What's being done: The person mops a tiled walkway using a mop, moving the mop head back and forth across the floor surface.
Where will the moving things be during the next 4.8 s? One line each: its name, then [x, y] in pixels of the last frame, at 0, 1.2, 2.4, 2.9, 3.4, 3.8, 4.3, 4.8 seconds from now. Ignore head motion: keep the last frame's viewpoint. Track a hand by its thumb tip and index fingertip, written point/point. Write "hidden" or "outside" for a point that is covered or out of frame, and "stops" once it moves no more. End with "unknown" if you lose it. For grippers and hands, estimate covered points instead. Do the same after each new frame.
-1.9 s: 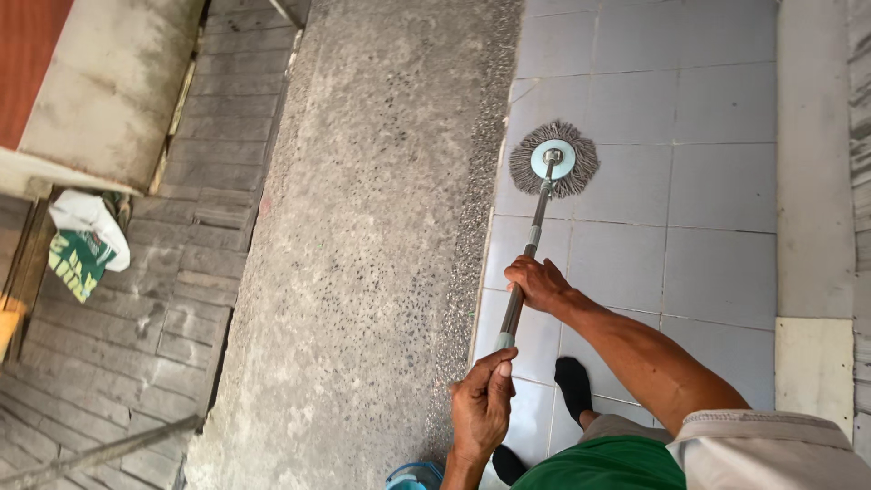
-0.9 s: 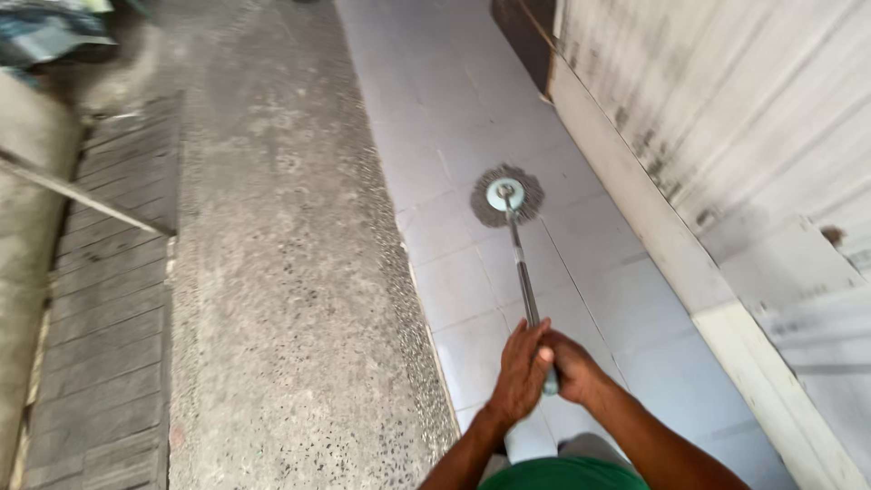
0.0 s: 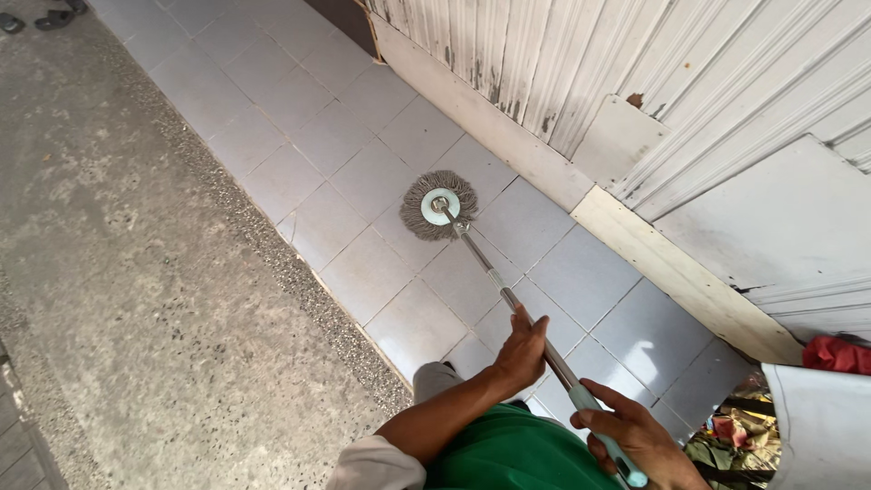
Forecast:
spin mop with grey strands and metal handle: [495, 278] [478, 228] [415, 171] [444, 175] [528, 215] [600, 245] [673, 265] [656, 222]
left hand: [535, 349]/[540, 313] [506, 296]/[514, 278] [433, 287]/[422, 268] [444, 312]/[420, 303] [506, 371]/[483, 345] [544, 398]/[530, 367] [570, 386]/[562, 357] [550, 283]/[556, 271]
right hand: [583, 408]/[586, 389] [535, 352]/[547, 323] [400, 242]/[400, 218] [415, 231]/[430, 239] [484, 254]/[492, 265] [539, 272]/[544, 285] [600, 277]/[604, 294] [593, 243]/[602, 253]

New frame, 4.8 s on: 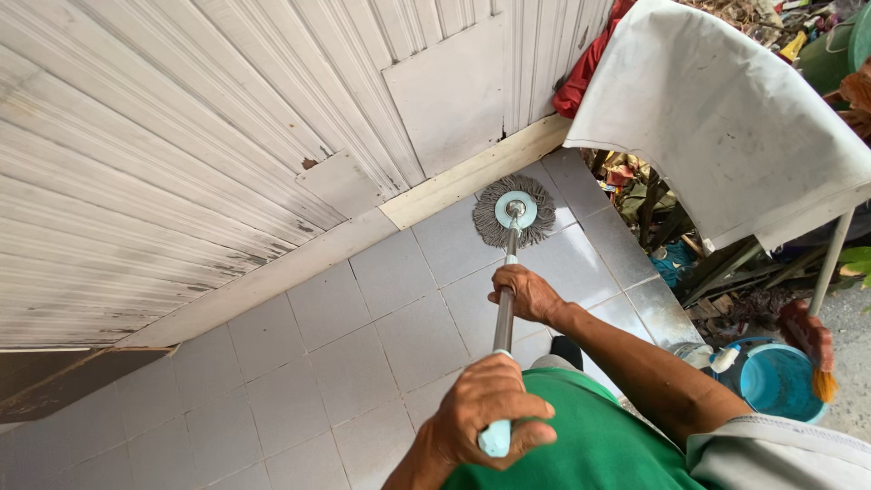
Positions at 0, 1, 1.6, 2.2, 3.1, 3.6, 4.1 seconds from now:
spin mop with grey strands and metal handle: [510, 260] [428, 272] [410, 235] [427, 240] [501, 168] [437, 214] [460, 184]
left hand: [555, 433]/[541, 412] [366, 452]/[390, 452] [285, 335]/[304, 330] [313, 363]/[300, 363] [409, 206]/[428, 206] [297, 271]/[305, 271] [337, 235]/[345, 225]
right hand: [489, 297]/[502, 294] [433, 302]/[446, 304] [407, 267]/[419, 275] [397, 273]/[410, 273] [484, 204]/[493, 203] [403, 234]/[415, 241] [443, 207]/[452, 218]

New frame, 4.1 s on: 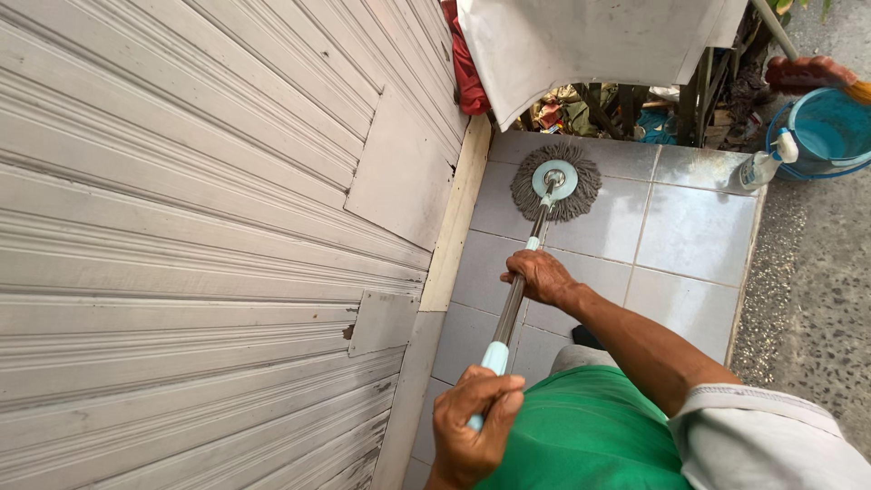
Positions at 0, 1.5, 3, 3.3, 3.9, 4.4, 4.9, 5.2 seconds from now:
spin mop with grey strands and metal handle: [532, 244] [556, 249] [609, 357] [611, 414] [670, 310] [697, 312] [762, 342] [755, 300]
left hand: [520, 395]/[519, 379] [523, 380]/[532, 367] outside outside [675, 477]/[691, 463] [707, 485]/[724, 467] outside [787, 458]/[805, 443]
right hand: [503, 277]/[520, 279] [522, 281]/[531, 274] [544, 382]/[563, 377] [551, 457]/[573, 454] [594, 334]/[610, 336] [606, 339]/[622, 339] [645, 357]/[667, 364] [650, 320]/[669, 324]

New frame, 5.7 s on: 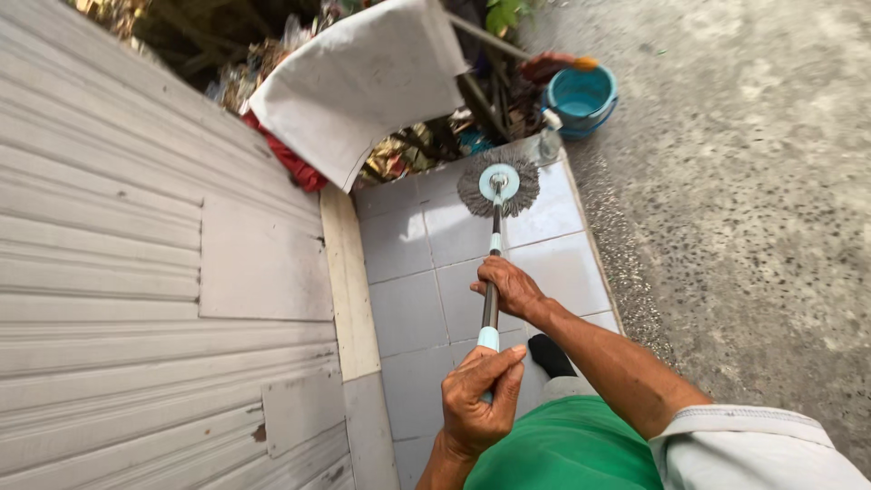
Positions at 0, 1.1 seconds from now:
spin mop with grey strands and metal handle: [495, 242] [425, 337]
left hand: [514, 358]/[518, 342] [387, 488]/[387, 471]
right hand: [474, 285]/[487, 282] [412, 362]/[428, 359]

